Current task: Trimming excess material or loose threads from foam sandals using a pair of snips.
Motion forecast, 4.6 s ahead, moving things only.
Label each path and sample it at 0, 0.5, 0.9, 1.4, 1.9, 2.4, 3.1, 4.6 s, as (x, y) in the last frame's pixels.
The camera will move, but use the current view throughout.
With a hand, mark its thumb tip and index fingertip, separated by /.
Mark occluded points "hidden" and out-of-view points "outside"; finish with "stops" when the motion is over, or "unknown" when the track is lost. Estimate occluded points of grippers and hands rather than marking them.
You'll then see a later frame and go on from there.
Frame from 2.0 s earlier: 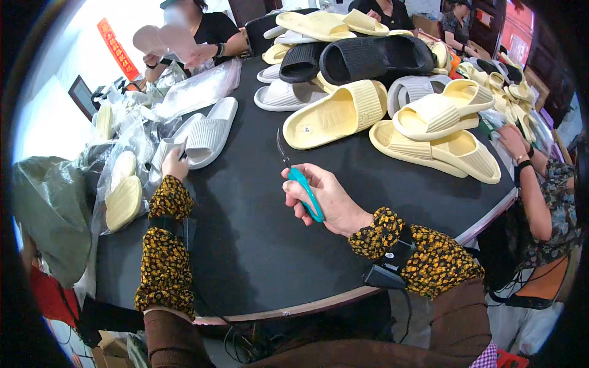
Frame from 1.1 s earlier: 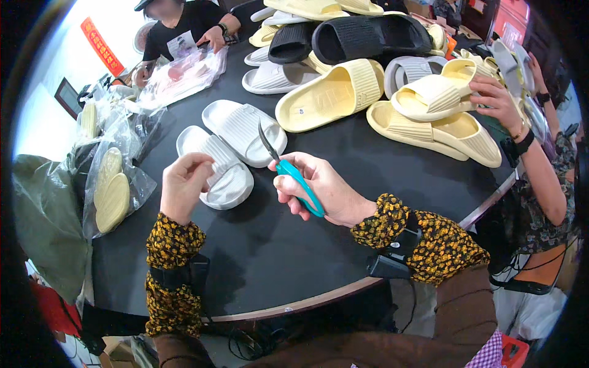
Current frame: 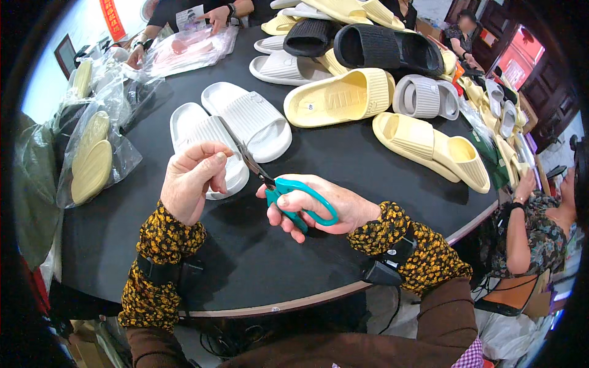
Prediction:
teal-handled snips: (281, 189) (284, 182) (284, 182) (292, 171) (296, 173) (299, 172) (294, 171) (291, 169)
light gray foam sandal: (210, 149) (210, 149) (210, 149) (210, 149) (210, 149) (210, 149) (210, 149) (232, 141)
light gray foam sandal: (247, 121) (247, 121) (247, 121) (247, 121) (247, 121) (247, 121) (247, 121) (195, 93)
thin foam trimming strip: (230, 155) (232, 163) (229, 163) (257, 178) (140, 271) hidden hidden hidden
left hand: (218, 154)/(227, 153) (220, 162)/(229, 161) (217, 156)/(224, 156) (231, 175)/(238, 177) (122, 276)/(126, 273) (117, 315)/(121, 318) (115, 204)/(117, 194) (206, 129)/(196, 108)
right hand: (280, 200)/(264, 197) (282, 192)/(269, 191) (281, 190)/(272, 190) (289, 178)/(276, 175) (291, 172)/(279, 169) (294, 169)/(282, 166) (290, 178)/(279, 174) (289, 185)/(296, 156)

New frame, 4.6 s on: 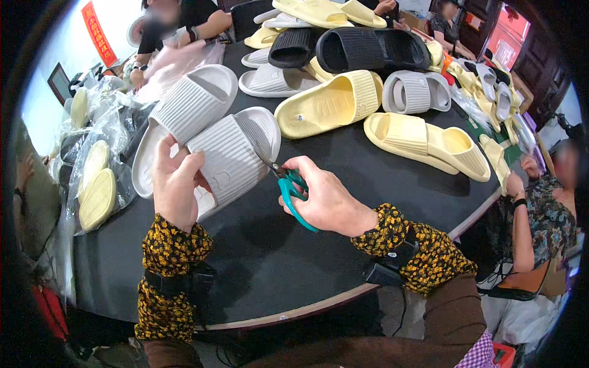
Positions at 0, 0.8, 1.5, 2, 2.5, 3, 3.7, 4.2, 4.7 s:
teal-handled snips: (285, 182) (288, 184) (293, 173) (295, 170) (299, 162) (305, 157) (326, 136) (363, 109) (400, 96)
light gray foam sandal: (225, 161) (229, 168) (235, 176) (240, 186) (239, 187) (241, 186) (249, 203) (246, 225) (251, 249)
light gray foam sandal: (184, 120) (194, 117) (208, 120) (220, 120) (223, 116) (226, 117) (241, 127) (268, 128) (310, 136)
left hand: (199, 153)/(188, 133) (207, 159)/(196, 133) (218, 166)/(209, 140) (229, 175)/(222, 148) (230, 182)/(226, 149) (235, 185)/(235, 153) (230, 190)/(239, 156) (229, 201)/(245, 181) (258, 216)/(268, 218)
right hand: (285, 197)/(289, 169) (287, 193)/(289, 172) (286, 185)/(290, 160) (288, 182)/(295, 156) (290, 173)/(296, 149) (295, 166)/(302, 138) (307, 144)/(317, 123) (345, 115)/(358, 96) (386, 95)/(394, 82)

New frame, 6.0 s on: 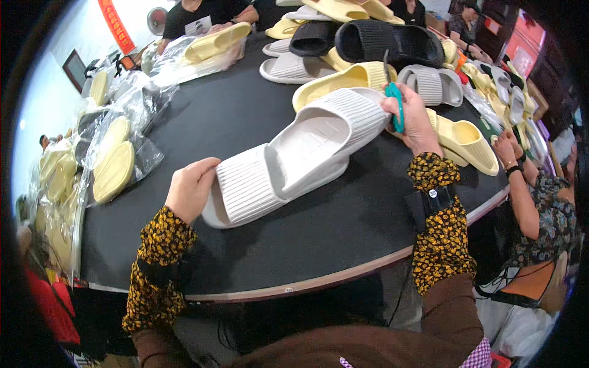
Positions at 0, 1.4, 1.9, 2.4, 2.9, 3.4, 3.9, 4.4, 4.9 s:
teal-handled snips: (393, 94) (379, 95) (352, 108) (342, 128) (332, 143) (320, 160) (323, 156) stops
light gray foam sandal: (262, 186) (249, 154) (220, 85) (395, 95) (392, 120) stops
light gray foam sandal: (333, 133) (313, 115) (301, 28) (435, 82) (433, 113) stops
left hand: (211, 170)/(216, 163) (195, 147)/(203, 139) (167, 96)/(177, 84) (359, 79)/(346, 65) (472, 128)/(457, 139) unknown
right hand: (382, 101)/(382, 87) (367, 99)/(368, 89) (346, 100)/(340, 105) (334, 110)/(330, 116) (317, 139)/(314, 144) (314, 172)/(309, 168) (317, 167)/(314, 165) unknown

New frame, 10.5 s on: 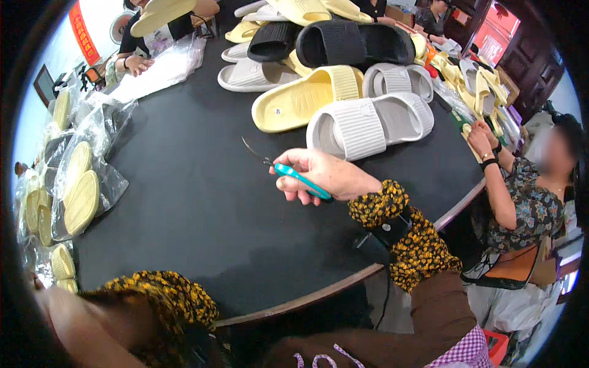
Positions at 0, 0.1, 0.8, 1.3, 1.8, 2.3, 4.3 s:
teal-handled snips: (287, 172) (278, 166) (297, 132) (298, 127) (292, 134) (301, 133) (290, 137)
yellow foam sandal: (307, 98) (307, 98) (307, 98) (308, 89) (305, 93) (213, 147) (187, 195)
yellow foam sandal: (298, 63) (298, 63) (298, 63) (298, 63) (298, 63) (298, 63) (238, 131)
right hand: (280, 184)/(275, 176) (275, 182)/(270, 174) (294, 134)/(285, 127) (291, 130)/(281, 119) (284, 136)/(275, 131) (291, 132)/(286, 127) (280, 140)/(278, 131)

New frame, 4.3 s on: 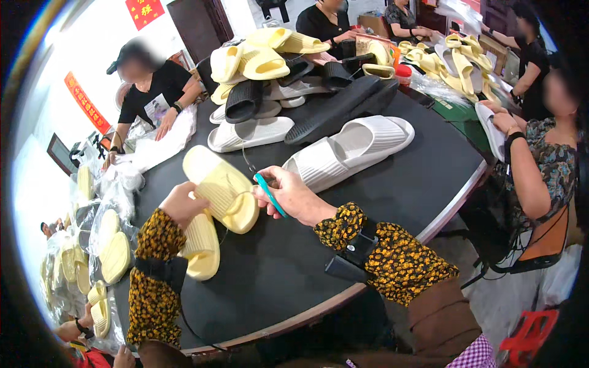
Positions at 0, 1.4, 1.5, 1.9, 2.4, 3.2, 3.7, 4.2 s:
teal-handled snips: (263, 184) (249, 233) (248, 232) (249, 231) (250, 229) (251, 223) (251, 218) (251, 215)
yellow foam sandal: (199, 243) (189, 213) (187, 213) (197, 214) (205, 216) (213, 219) (216, 223) (220, 228)
yellow foam sandal: (221, 189) (126, 221) (124, 222) (131, 220) (136, 221) (142, 219) (143, 215) (146, 216)
left hand: (207, 203)/(204, 193) (163, 230)/(147, 211) (163, 230)/(146, 212) (170, 232)/(153, 212) (176, 231)/(156, 209) (188, 234)/(166, 208) (190, 236)/(166, 207) (182, 230)/(179, 210)
right hand: (252, 189)/(255, 181) (249, 251)/(243, 223) (249, 249)/(244, 222) (251, 243)/(245, 217) (251, 240)/(246, 214) (252, 232)/(251, 209) (250, 229)/(246, 204) (248, 226)/(245, 197)

